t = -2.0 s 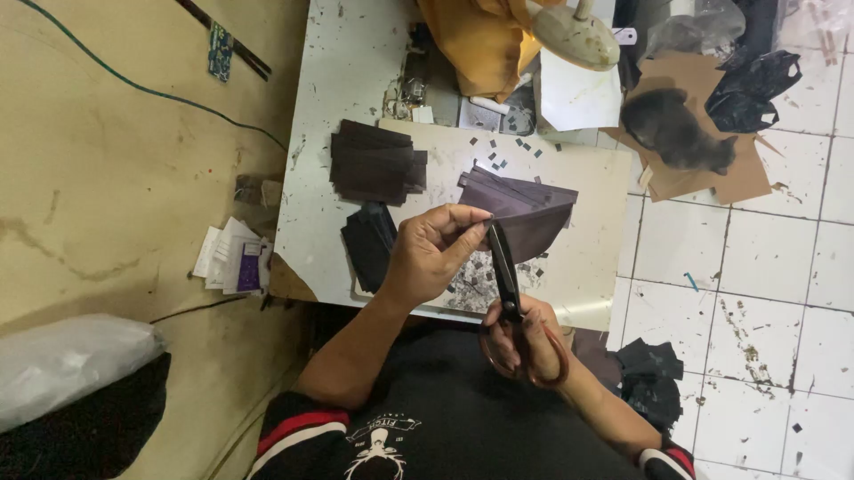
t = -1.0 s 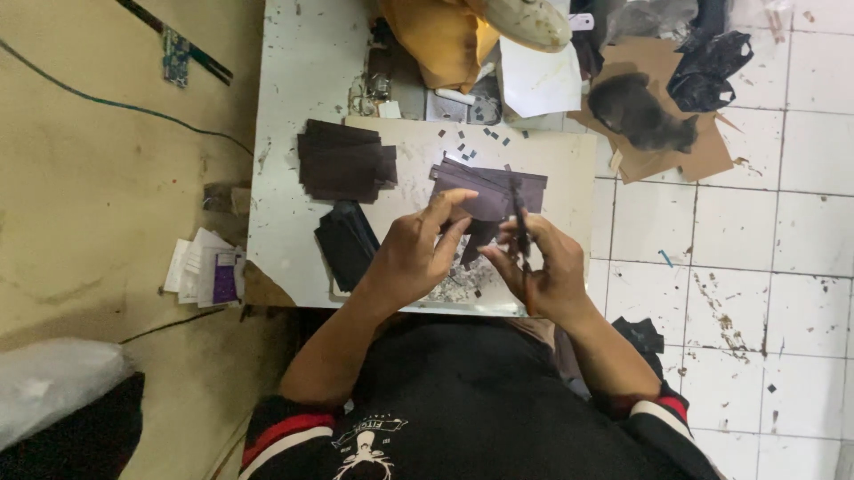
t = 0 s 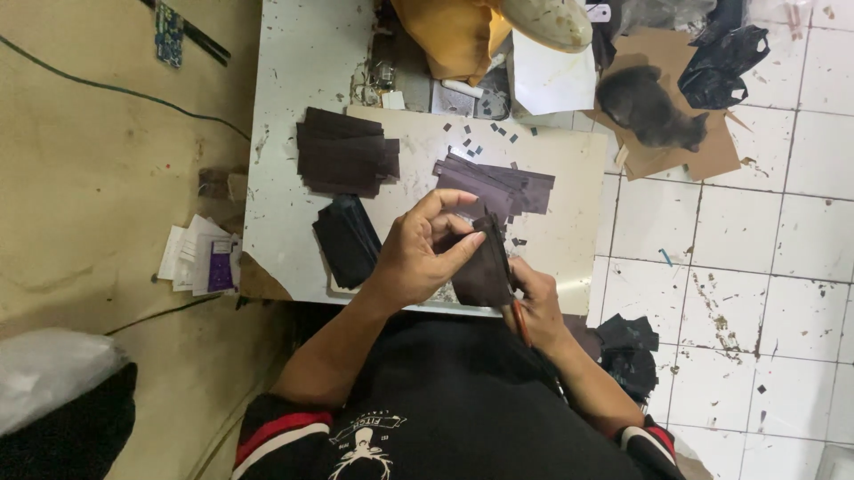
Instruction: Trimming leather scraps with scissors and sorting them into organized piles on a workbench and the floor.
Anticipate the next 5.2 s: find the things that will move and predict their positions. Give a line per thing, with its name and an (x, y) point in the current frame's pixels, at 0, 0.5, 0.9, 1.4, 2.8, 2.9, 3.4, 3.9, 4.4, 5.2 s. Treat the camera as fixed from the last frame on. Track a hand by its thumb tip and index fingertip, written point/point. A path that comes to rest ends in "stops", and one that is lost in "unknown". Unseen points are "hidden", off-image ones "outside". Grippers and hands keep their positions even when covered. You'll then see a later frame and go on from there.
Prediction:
large red-handled scissors: (508, 283) (507, 283) (517, 251) (527, 241) (581, 221) (581, 216) (569, 252) (493, 297) (492, 293) (501, 229)
dark brown leather piece: (482, 267) (478, 267) (472, 261) (340, 162) stops
dark brown leather piece: hidden hidden hidden (472, 200) (509, 242) (508, 241) (506, 219) (512, 210) (513, 209) (473, 258)
left hand: (479, 239)/(476, 202) (476, 236)/(472, 201) (472, 231)/(465, 195) (326, 157)/(328, 150) (455, 237)/(461, 217) (454, 236)/(462, 215) (455, 216)/(462, 200) (457, 216)/(462, 205) (459, 219)/(465, 206) (464, 229)/(481, 212)
right hand: (488, 283)/(493, 282) (493, 281)/(492, 284) (500, 261)/(495, 272) (513, 246)/(506, 252) (558, 216)/(557, 217) (557, 211)/(554, 214) (583, 266)/(535, 251) (518, 291)/(467, 309) (517, 289)/(468, 306) (476, 233)/(487, 220)

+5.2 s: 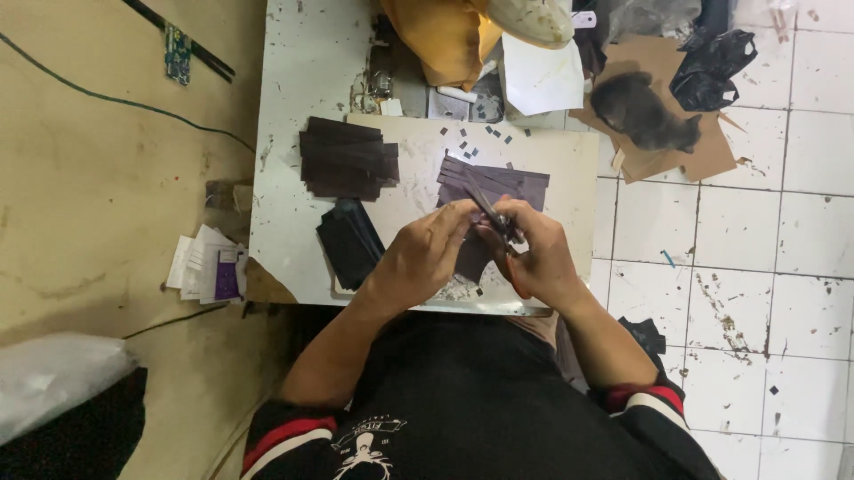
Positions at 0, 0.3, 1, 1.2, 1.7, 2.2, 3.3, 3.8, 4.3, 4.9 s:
large red-handled scissors: (499, 224) (525, 213) (504, 276) (503, 274) (506, 266) (500, 273) (523, 241) (524, 239) (547, 237) (561, 225)
dark brown leather piece: (472, 253) (469, 275) (475, 263) (474, 263) (471, 260) (470, 261) (336, 167) (343, 174) stops
dark brown leather piece: hidden hidden hidden hidden hidden hidden (479, 201) (479, 201) (494, 199) (498, 249)
left hand: (463, 226)/(479, 208) (481, 243)/(486, 230) (483, 232)/(480, 208) (480, 229)/(476, 204) (476, 226)/(472, 200) (473, 228)/(474, 199) (295, 147)/(294, 144) (465, 196)/(471, 182) (478, 196)/(480, 185) (461, 237)/(468, 216)
right hand: (474, 229)/(484, 216) (493, 220)/(502, 206) (479, 277)/(484, 273) (478, 278)/(484, 273) (494, 267)/(493, 278) (484, 267)/(483, 274) (510, 241)/(500, 255) (511, 240)/(501, 248) (532, 235)/(526, 238) (540, 223)/(540, 223)

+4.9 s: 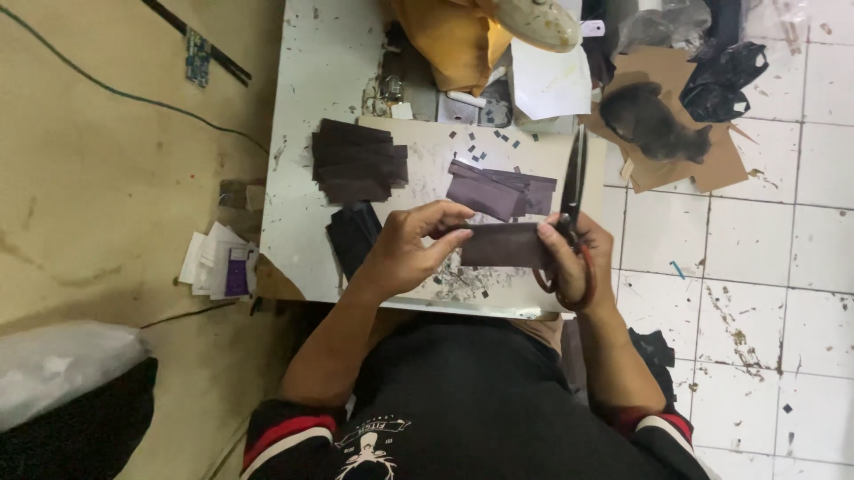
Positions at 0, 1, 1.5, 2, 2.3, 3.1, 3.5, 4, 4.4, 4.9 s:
large red-handled scissors: (567, 225) (498, 286) (495, 289) (497, 285) (498, 271) (536, 204) (513, 273) (515, 277) (515, 276) (510, 253)
dark brown leather piece: (504, 245) (513, 219) (520, 211) (529, 203) (512, 202) (476, 272) (481, 260) (487, 259) (485, 256) (453, 243)
left hand: (468, 234)/(475, 213) (466, 206)/(470, 184) (463, 204)/(468, 192) (471, 205)/(475, 196) (466, 199)/(474, 189) (494, 244)/(497, 222) (491, 233)/(487, 210) (493, 232)/(487, 209) (494, 228)/(486, 204) (463, 214)/(461, 199)
right hand: (546, 223)/(546, 224) (518, 284)/(475, 293) (514, 288)/(472, 301) (514, 284)/(473, 297) (505, 269)/(479, 288) (502, 220)/(512, 206) (490, 279)/(499, 271) (494, 276)/(496, 279) (492, 277)/(498, 286) (490, 262)/(488, 278)

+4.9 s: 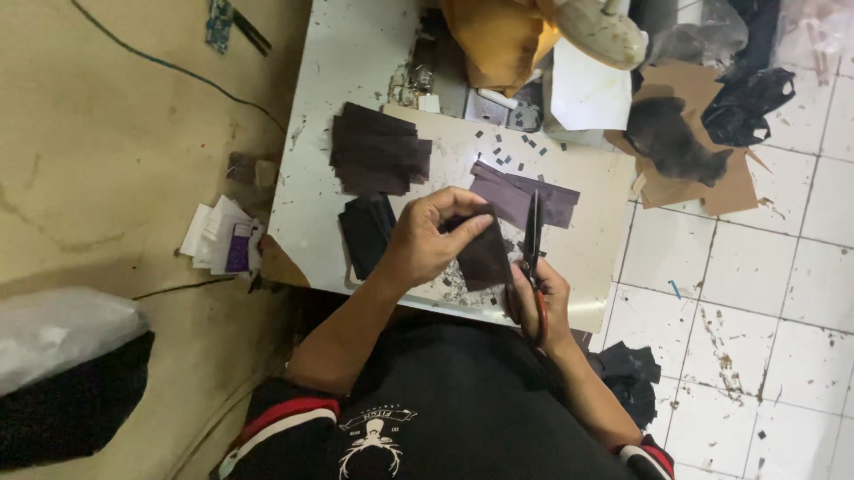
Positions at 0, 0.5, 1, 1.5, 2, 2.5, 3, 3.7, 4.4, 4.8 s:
large red-handled scissors: (530, 264) (539, 254) (551, 255) (576, 247) (592, 241) (604, 236) (515, 301) (510, 299) (549, 260) (568, 229)
dark brown leather piece: (483, 253) (377, 154) stops
dark brown leather piece: (518, 203) (518, 203) (521, 203) (523, 255) (536, 255) (538, 251) (550, 213) (550, 217) (517, 251) (503, 276)
left hand: (490, 221)/(489, 204) (392, 160)/(396, 152) (498, 187)/(502, 178) (509, 248)/(511, 239) (498, 248)/(509, 231) (489, 240)/(500, 223) (484, 222)/(492, 207) (487, 223)/(493, 211) (493, 234)/(512, 204) (515, 254)/(523, 240)
right hand: (508, 271)/(504, 287) (528, 255)/(515, 264) (540, 255)/(526, 259) (552, 244)/(553, 236) (570, 237)/(564, 238) (583, 231)/(574, 235) (541, 303)/(490, 311) (525, 301)/(486, 312) (517, 256)/(530, 242) (528, 236)/(541, 225)

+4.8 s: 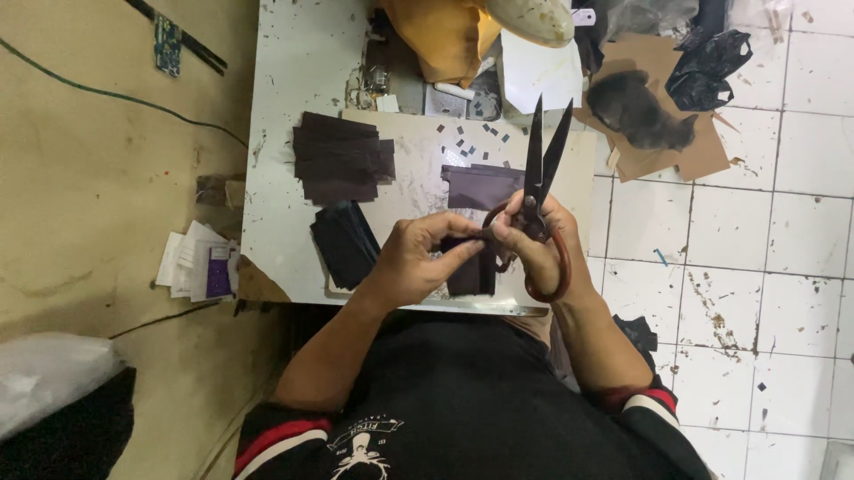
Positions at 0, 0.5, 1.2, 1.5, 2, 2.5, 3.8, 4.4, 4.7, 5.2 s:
large red-handled scissors: (532, 212) (506, 277) (508, 278) (516, 251) (534, 237) (539, 238) (541, 224) (567, 212) (599, 216) (486, 300)
dark brown leather piece: (471, 267) (480, 268) (480, 264) (466, 259) (333, 173) stops
dark brown leather piece: hidden hidden hidden (485, 192) (485, 192) (496, 188) (484, 247) (493, 247) (491, 223) (499, 222)
left hand: (483, 243)/(489, 228) (482, 238)/(483, 214) (478, 235)/(478, 207) (468, 227)/(468, 208) (354, 176)/(354, 165) (478, 183)/(477, 172) (471, 227)/(477, 223) (446, 232)/(454, 217) (444, 219)/(449, 203) (447, 222)/(452, 205)
right hand: (495, 223)/(507, 212) (485, 282)/(491, 274) (487, 279)/(491, 285) (501, 251)/(497, 261) (519, 237)/(510, 245) (526, 237)/(514, 243) (513, 223)/(510, 228) (544, 213)/(538, 219) (588, 219)/(565, 219) (510, 302)/(464, 317)

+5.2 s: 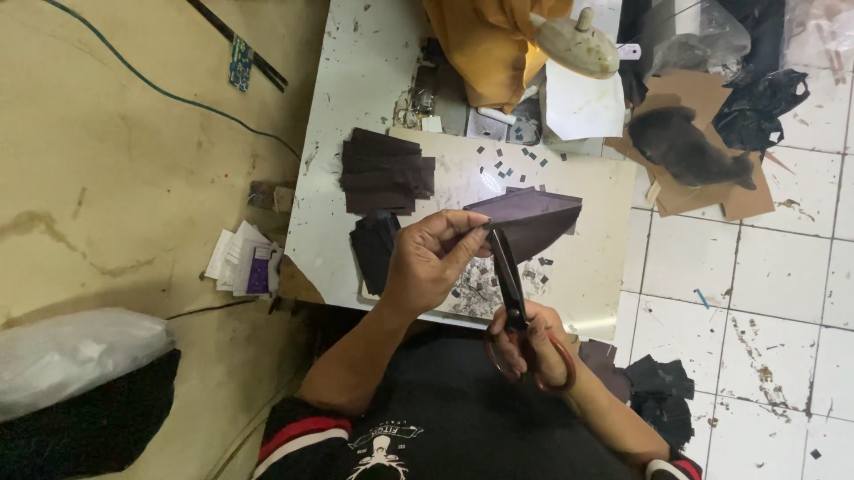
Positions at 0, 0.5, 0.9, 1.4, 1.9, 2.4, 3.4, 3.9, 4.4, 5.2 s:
large red-handled scissors: (515, 313) (515, 312) (517, 311) (545, 267) (558, 236) (533, 295) (544, 278) (538, 262) (551, 262) (591, 240)
dark brown leather piece: (536, 232) (549, 241) (533, 229) (510, 259) (500, 292) (510, 280) (506, 274) (376, 182) stops
dark brown leather piece: hidden hidden hidden (509, 207) (509, 207) (509, 207) (509, 207) (509, 207) (508, 207) (523, 258)
left hand: (484, 233)/(489, 218) (490, 240)/(492, 227) (486, 231)/(491, 221) (493, 245)/(502, 219) (508, 259)/(513, 240) (513, 251)/(513, 223) (508, 245)/(508, 218) (377, 172)/(382, 167) (488, 210)/(484, 202) (477, 249)/(483, 233)
right hand: (540, 317)/(492, 329) (532, 320)/(489, 324) (543, 305)/(497, 327) (510, 261)/(527, 243) (528, 240)/(534, 232) (511, 297)/(515, 289) (526, 275)/(521, 284) (522, 263)/(512, 274) (540, 262)/(529, 269) (568, 239)/(565, 240)

